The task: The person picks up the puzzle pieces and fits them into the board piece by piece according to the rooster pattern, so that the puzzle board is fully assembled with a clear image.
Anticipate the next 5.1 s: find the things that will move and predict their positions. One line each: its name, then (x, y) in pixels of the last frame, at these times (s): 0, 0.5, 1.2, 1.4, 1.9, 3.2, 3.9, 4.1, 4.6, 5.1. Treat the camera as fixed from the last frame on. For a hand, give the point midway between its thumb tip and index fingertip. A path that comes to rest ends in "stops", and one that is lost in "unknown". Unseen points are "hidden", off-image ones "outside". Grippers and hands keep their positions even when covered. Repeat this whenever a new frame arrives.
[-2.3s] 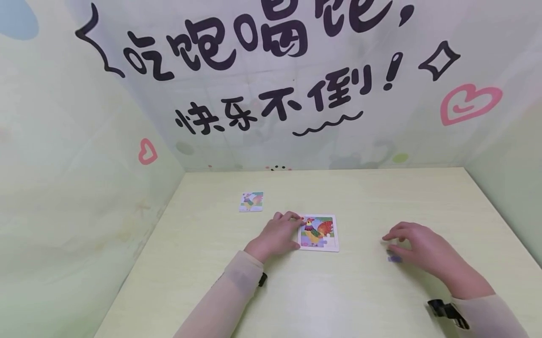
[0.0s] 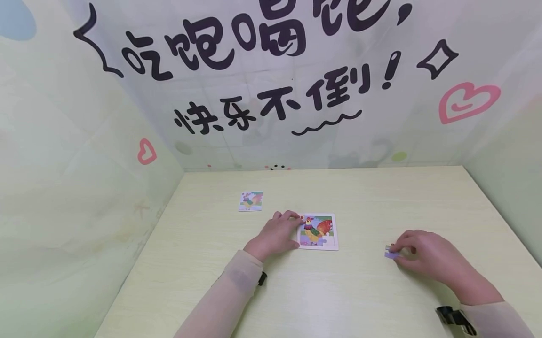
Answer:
small blue-purple puzzle piece: (392, 253) (386, 249) (378, 248) (376, 247) (366, 246) (346, 241) (336, 239) (332, 239) (328, 240) (326, 241)
right hand: (395, 260) (390, 256) (382, 254) (379, 253) (371, 251) (350, 246) (340, 246) (337, 246) stops

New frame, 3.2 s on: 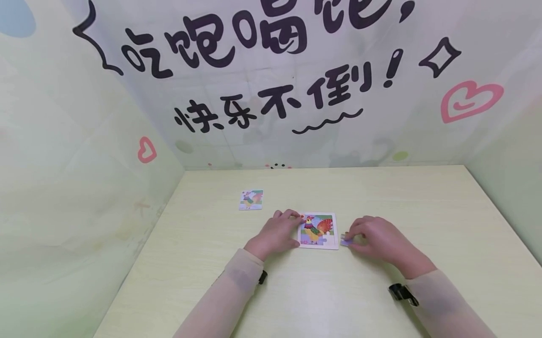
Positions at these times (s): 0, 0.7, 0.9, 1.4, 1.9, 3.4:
small blue-purple puzzle piece: (346, 240) (336, 238) (333, 238) (328, 240) stops
right hand: (351, 246) (341, 245) (337, 245) (334, 246) stops

